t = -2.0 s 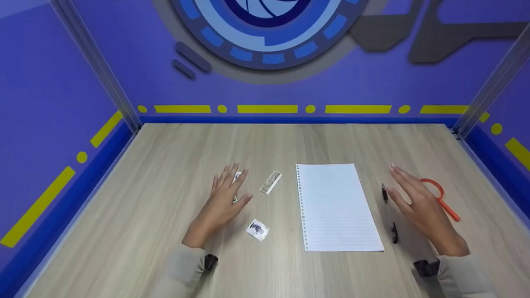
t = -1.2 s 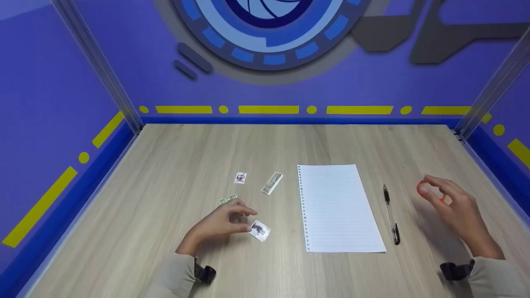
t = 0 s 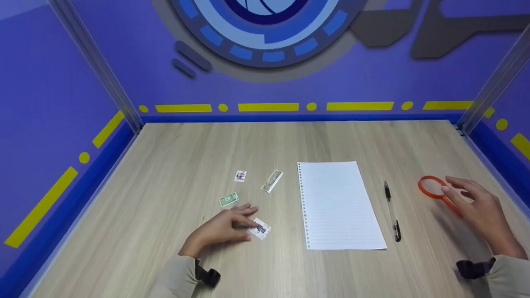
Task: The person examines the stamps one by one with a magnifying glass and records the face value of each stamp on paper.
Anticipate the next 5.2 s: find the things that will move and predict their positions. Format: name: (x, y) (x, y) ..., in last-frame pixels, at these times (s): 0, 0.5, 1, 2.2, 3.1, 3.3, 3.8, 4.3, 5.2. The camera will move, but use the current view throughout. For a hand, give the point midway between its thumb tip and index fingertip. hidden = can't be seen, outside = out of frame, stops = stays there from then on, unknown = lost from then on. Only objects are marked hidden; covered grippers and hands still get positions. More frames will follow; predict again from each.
orange magnifying glass: (439, 195) (439, 195) (440, 195) (440, 194) (404, 175) (392, 172) (356, 173) (324, 183) (292, 214)
right hand: (445, 185) (445, 192) (451, 202) (450, 205) (416, 182) (403, 179) (367, 179) (336, 189) (305, 216)

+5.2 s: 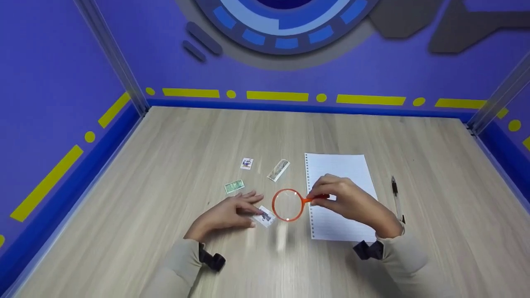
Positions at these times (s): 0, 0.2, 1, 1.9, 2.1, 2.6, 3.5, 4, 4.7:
orange magnifying glass: (301, 202) (297, 208) (289, 227) (292, 221) (295, 213) (307, 197) (357, 164) (393, 158) (427, 165)
right hand: (313, 206) (308, 212) (299, 228) (302, 223) (307, 216) (318, 202) (367, 175) (401, 169) (433, 176)

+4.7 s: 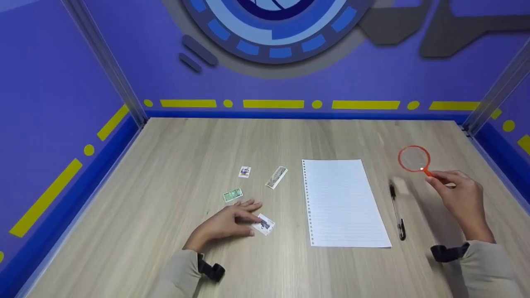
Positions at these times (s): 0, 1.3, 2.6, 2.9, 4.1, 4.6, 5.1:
orange magnifying glass: (423, 168) (443, 190) (444, 192) (445, 193) (445, 191) (442, 180) (442, 180)
left hand: (261, 230) (261, 229) (265, 216) (287, 210) (316, 214) (315, 217) (315, 218)
right hand: (429, 179) (447, 202) (447, 201) (448, 202) (447, 192) (429, 188) (411, 190)

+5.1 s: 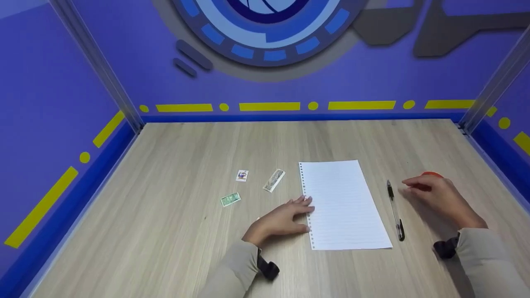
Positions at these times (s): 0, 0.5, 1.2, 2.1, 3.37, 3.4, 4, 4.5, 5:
black and clear pen: (396, 210) (396, 210) (396, 212) (391, 212) (396, 184) (396, 182) (402, 162) (405, 165) (395, 169)
right hand: (409, 190) (395, 193) (393, 198) (396, 204) (406, 191) (406, 190) (399, 183) (387, 181) (371, 178)

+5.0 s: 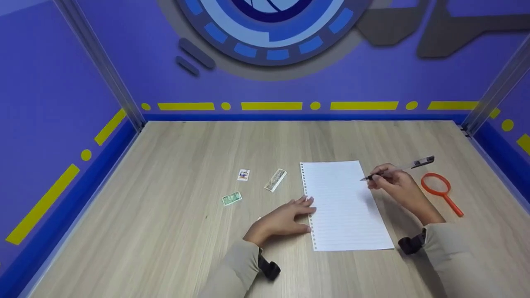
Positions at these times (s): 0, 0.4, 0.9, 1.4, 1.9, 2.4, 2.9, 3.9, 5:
black and clear pen: (397, 170) (386, 167) (369, 160) (353, 158) (345, 160) (342, 162) stops
right hand: (373, 179) (359, 176) (345, 170) (331, 168) (326, 169) (324, 172) (323, 171) (323, 172) (322, 176)

